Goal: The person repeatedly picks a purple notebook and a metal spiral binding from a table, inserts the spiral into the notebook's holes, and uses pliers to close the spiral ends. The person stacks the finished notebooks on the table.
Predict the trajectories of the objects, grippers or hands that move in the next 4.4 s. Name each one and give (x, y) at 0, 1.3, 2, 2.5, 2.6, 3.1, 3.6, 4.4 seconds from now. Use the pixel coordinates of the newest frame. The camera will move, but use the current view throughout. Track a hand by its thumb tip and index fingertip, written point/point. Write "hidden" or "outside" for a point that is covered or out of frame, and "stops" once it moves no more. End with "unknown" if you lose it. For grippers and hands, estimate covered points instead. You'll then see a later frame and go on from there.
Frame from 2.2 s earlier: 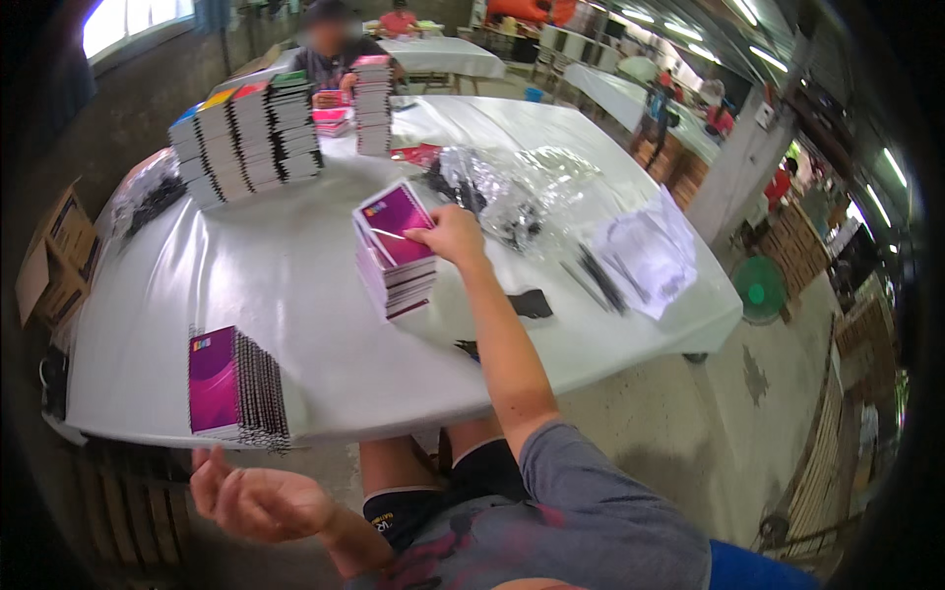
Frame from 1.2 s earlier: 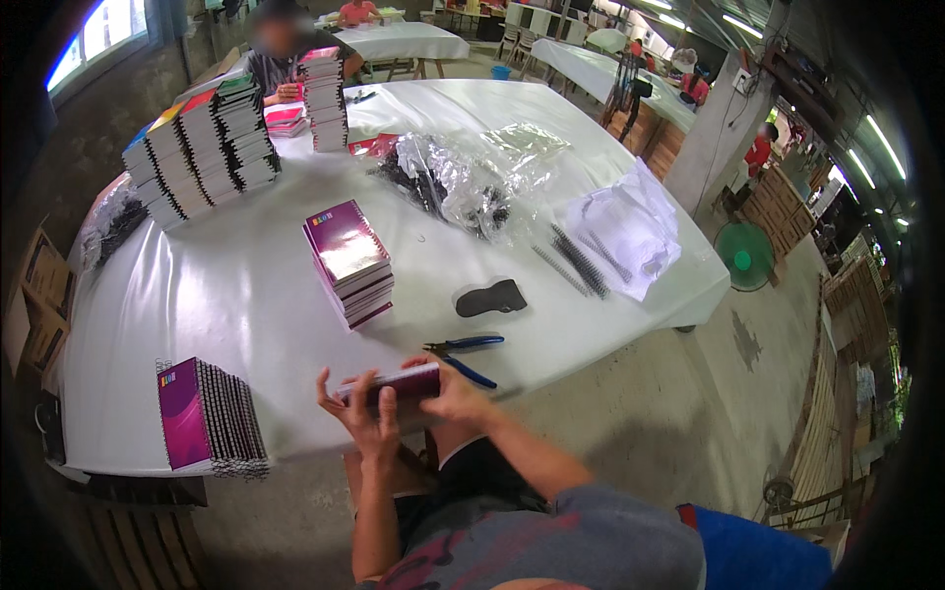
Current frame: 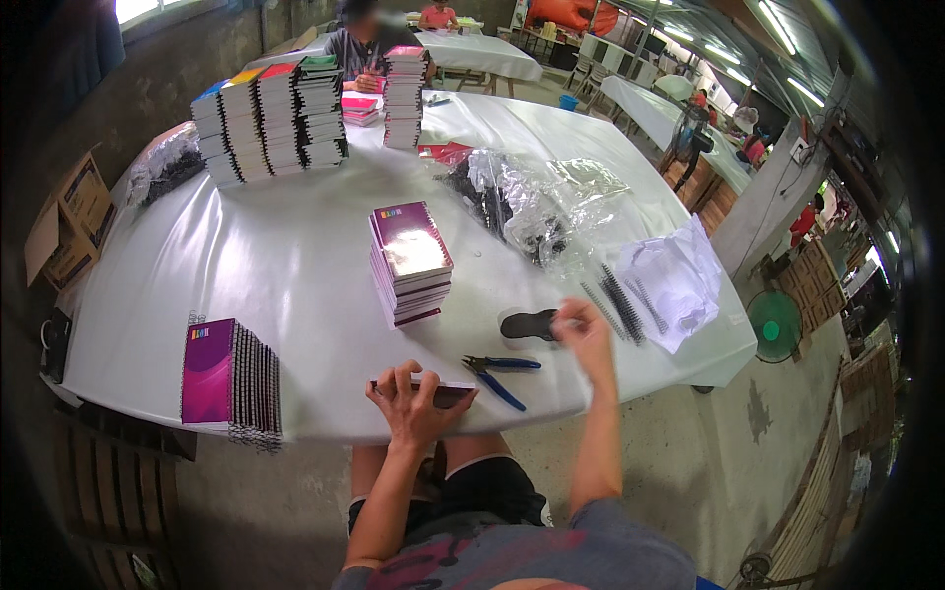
purple notebook: (437, 394) (418, 400) (424, 395) (424, 395) (424, 396) (423, 399) (421, 402) (418, 412)
black metal spiral coil: (576, 324) (498, 378) (484, 381) (480, 386) (481, 387) (481, 400) (481, 400) (488, 411)
left hand: (468, 394)/(431, 385) (457, 394)/(419, 391) (461, 396)/(430, 385) (455, 394)/(430, 381) (453, 399)/(429, 383) (452, 399)/(429, 388) (447, 402)/(421, 395) (452, 414)/(418, 403)
right hand: (554, 330)/(560, 306) (487, 387)/(477, 372) (473, 389)/(463, 376) (467, 398)/(458, 377) (469, 396)/(463, 375) (453, 404)/(457, 387) (461, 393)/(458, 389) (517, 337)/(512, 305)

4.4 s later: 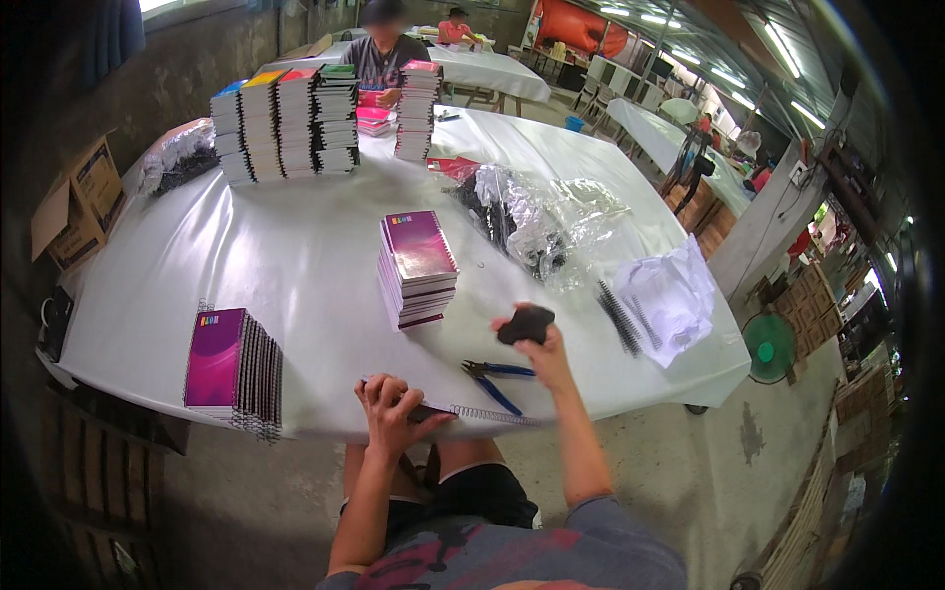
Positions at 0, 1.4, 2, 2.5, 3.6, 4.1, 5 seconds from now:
black metal spiral coil: (486, 414) (474, 416) (462, 416) (456, 411) (452, 407) (449, 408) (445, 406)
black rubber pad: (526, 324) (461, 391) (456, 404) (445, 387) (446, 381) (438, 391) (424, 390)
left hand: (451, 415)/(418, 403) (445, 418)/(422, 405) (440, 417)/(418, 395) (441, 413)/(415, 391) (438, 411)/(400, 386) (439, 411)/(395, 380) (440, 411)/(389, 378)
right hand: (517, 345)/(513, 314) (462, 393)/(453, 388) (456, 400)/(443, 391) (454, 394)/(439, 384) (442, 387)/(428, 378) (434, 390)/(419, 382) (432, 389)/(414, 381)

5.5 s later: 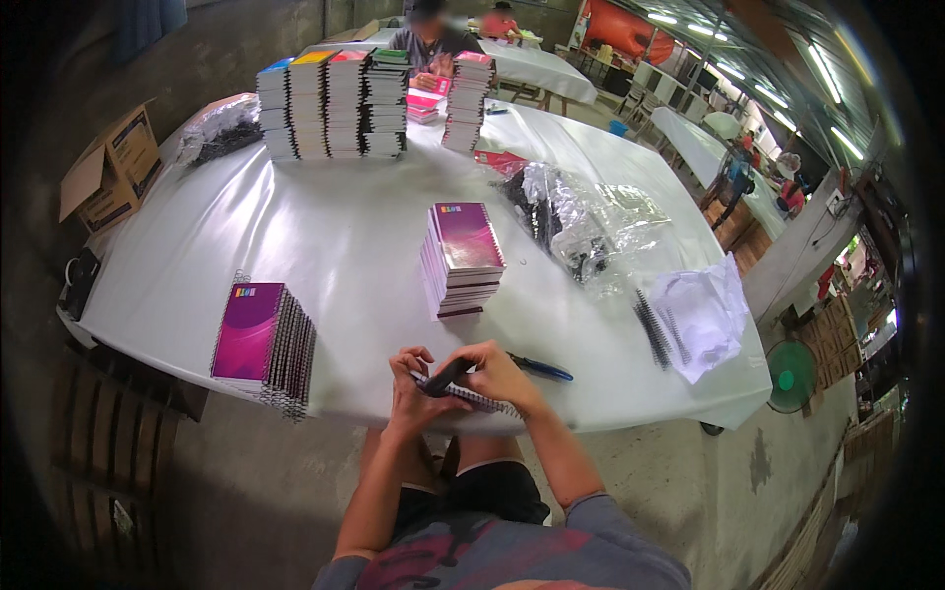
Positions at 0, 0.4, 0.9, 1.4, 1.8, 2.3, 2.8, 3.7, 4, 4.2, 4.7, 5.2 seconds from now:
purple notebook: (455, 398) (455, 395) (458, 397) (460, 396) (462, 402) (460, 404) (463, 393) (466, 368) (461, 368) (443, 365) (438, 362) (441, 351)
black metal spiral coil: (468, 395) (470, 394) (471, 396) (470, 394) (473, 401) (468, 403) (466, 379) (470, 356) (467, 360) (452, 355) (445, 354) (444, 347)
black rubber pad: (449, 375) (446, 375) (449, 381) (452, 378) (447, 383) (434, 378) (543, 308) (579, 331) stops
blue-handled pliers: (534, 367) (534, 367) (534, 367) (534, 367) (534, 367) (534, 367) (534, 367) (524, 376) (540, 374) (475, 410) (442, 405) (440, 406)
left hand: (471, 403)/(416, 365) (471, 399)/(417, 367) (475, 402)/(418, 364) (474, 402)/(422, 366) (476, 412)/(425, 364) (472, 413)/(432, 364) (430, 368)/(426, 363) (430, 374)/(413, 359) (439, 376)/(433, 365) (431, 378)/(421, 369) stops
right hand: (459, 381)/(442, 372) (455, 381)/(442, 369) (454, 379)/(439, 369) (463, 377)/(450, 366) (453, 380)/(436, 367) (450, 373)/(437, 363) (563, 318)/(557, 305) (518, 393)/(529, 374) (540, 380)/(554, 357) (489, 418)/(491, 390) (459, 419)/(451, 390) (455, 422)/(446, 392)

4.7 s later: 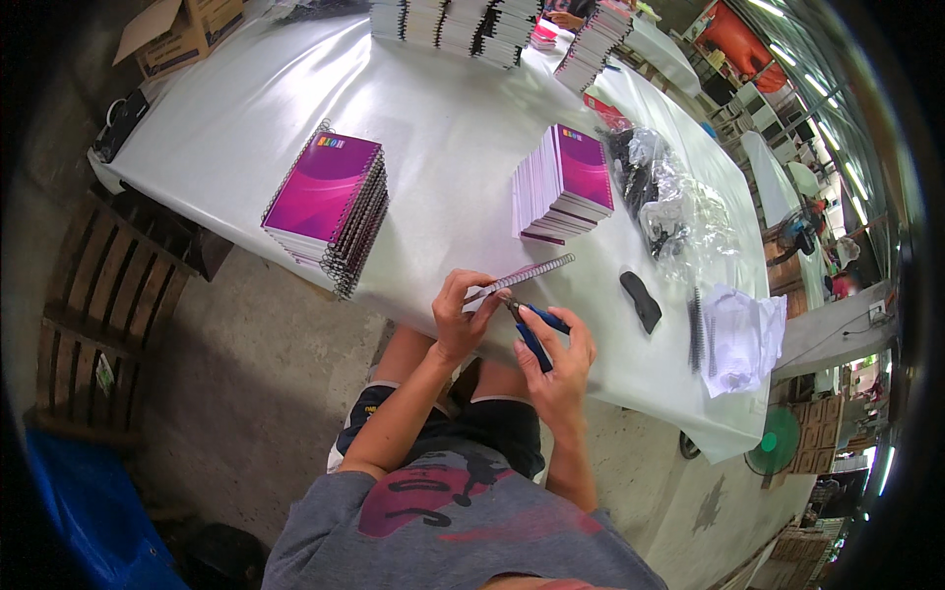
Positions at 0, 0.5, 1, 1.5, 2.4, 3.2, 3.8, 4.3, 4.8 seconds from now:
purple notebook: (514, 280) (520, 270) (524, 280) (517, 289) (319, 164) (318, 180) stops
purple notebook: (583, 167) (583, 167) (583, 167) (583, 167) (583, 167) (583, 167) (584, 165) (561, 231) (581, 283)
black metal spiral coil: (524, 274) (524, 267) (533, 276) (529, 276) (282, 135) (287, 169) stops
blue-handled pliers: (533, 326) (527, 327) (525, 335) (587, 345) (620, 338) stops
left hand: (504, 291)/(490, 281) (498, 296)/(492, 285) (488, 298)/(493, 287) (476, 274)/(482, 264) (246, 202)/(241, 176) (213, 232)/(229, 198) (234, 344)/(203, 310) (549, 249)/(544, 211) (551, 268)/(556, 252)
right hand: (520, 345)/(526, 313) (516, 348)/(520, 314) (523, 344)/(514, 322) (576, 355)/(579, 327) (369, 118)/(371, 99) (370, 136)/(394, 107) (581, 190)/(594, 192) (557, 265)/(586, 250) (556, 333)/(585, 290)

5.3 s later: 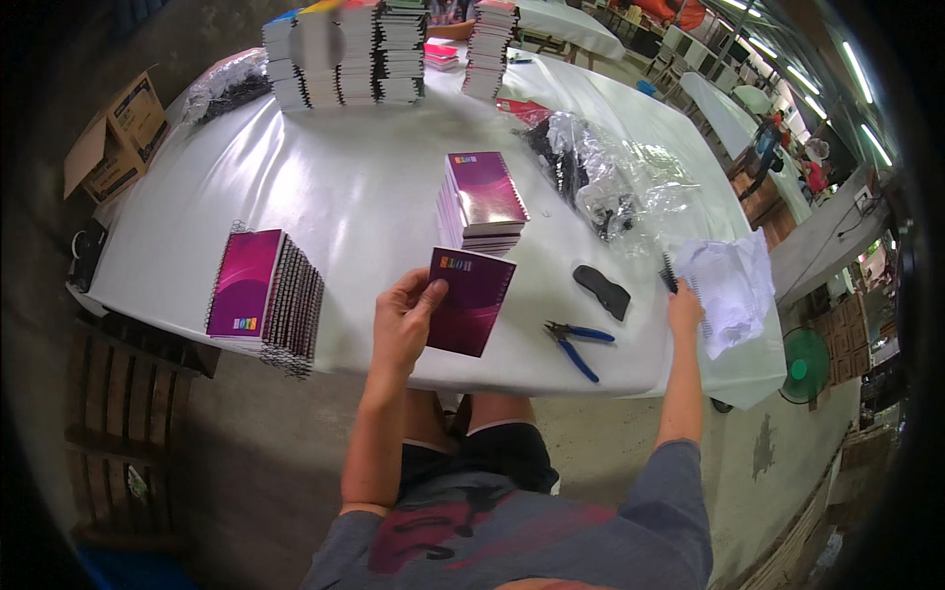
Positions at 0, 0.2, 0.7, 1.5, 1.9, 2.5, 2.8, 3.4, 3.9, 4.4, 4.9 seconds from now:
purple notebook: (467, 301) (440, 293) (420, 295) (430, 303) (478, 331) (479, 328) (463, 337) (477, 326) (474, 322) (476, 323) (469, 336)
black metal spiral coil: (669, 274) (669, 276) (670, 274) (575, 325) (548, 332) (544, 340) (523, 353) (561, 332) (552, 324) (543, 331) (551, 363)
left hand: (438, 282)/(442, 272) (414, 282)/(418, 271) (379, 291)/(390, 274) (388, 310)/(396, 292) (415, 428)/(412, 401) (422, 382)/(418, 366) (470, 432)/(462, 399) (521, 340)/(490, 320) (520, 334)/(493, 308) (514, 334)/(490, 313) (508, 354)/(484, 331)
right hand: (669, 296)/(677, 285) (675, 289)/(678, 283) (682, 279)/(681, 263) (548, 322)/(558, 280) (541, 330)/(532, 312) (543, 334)/(539, 322) (522, 347)/(517, 333) (549, 334)/(542, 318) (537, 332)/(534, 317) (532, 331)/(527, 312) (605, 296)/(601, 274)

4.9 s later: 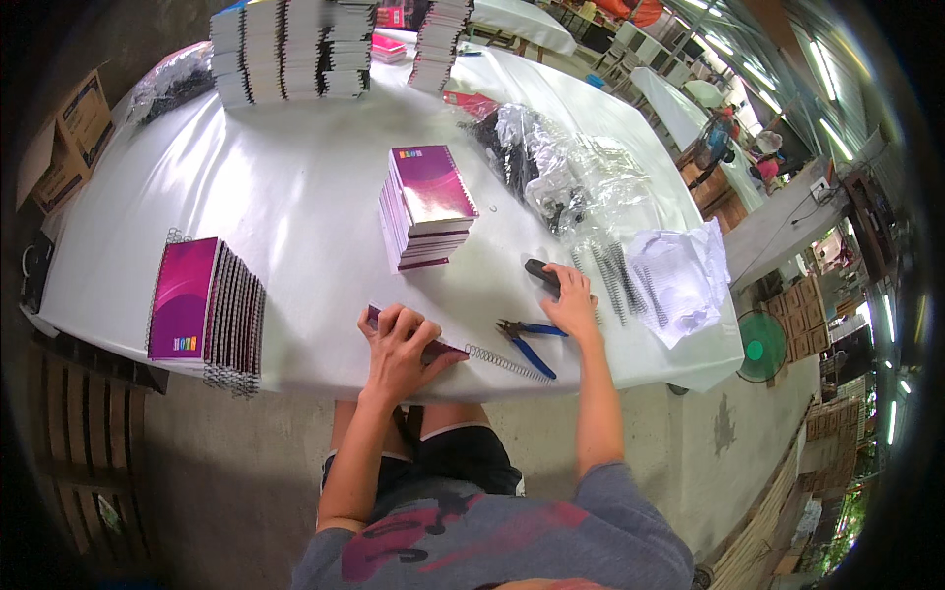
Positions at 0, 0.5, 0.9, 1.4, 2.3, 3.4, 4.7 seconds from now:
black metal spiral coil: (506, 364) (492, 376) (488, 366) (484, 372) (454, 354) (437, 343) (413, 318)
black rubber pad: (545, 274) (463, 336) (456, 325) (461, 339) (435, 313) (404, 308) (546, 285)
left hand: (461, 357)/(435, 335) (448, 364)/(422, 340) (447, 358)/(426, 340) (444, 354)/(415, 331) (437, 353)/(398, 320) (440, 352)/(376, 299) (395, 330)/(378, 312)
right hand: (558, 292)/(552, 270) (465, 344)/(455, 335) (466, 335)/(455, 324) (462, 332)/(451, 319) (446, 323)/(440, 312) (422, 316)/(407, 302) (525, 340)/(540, 300)

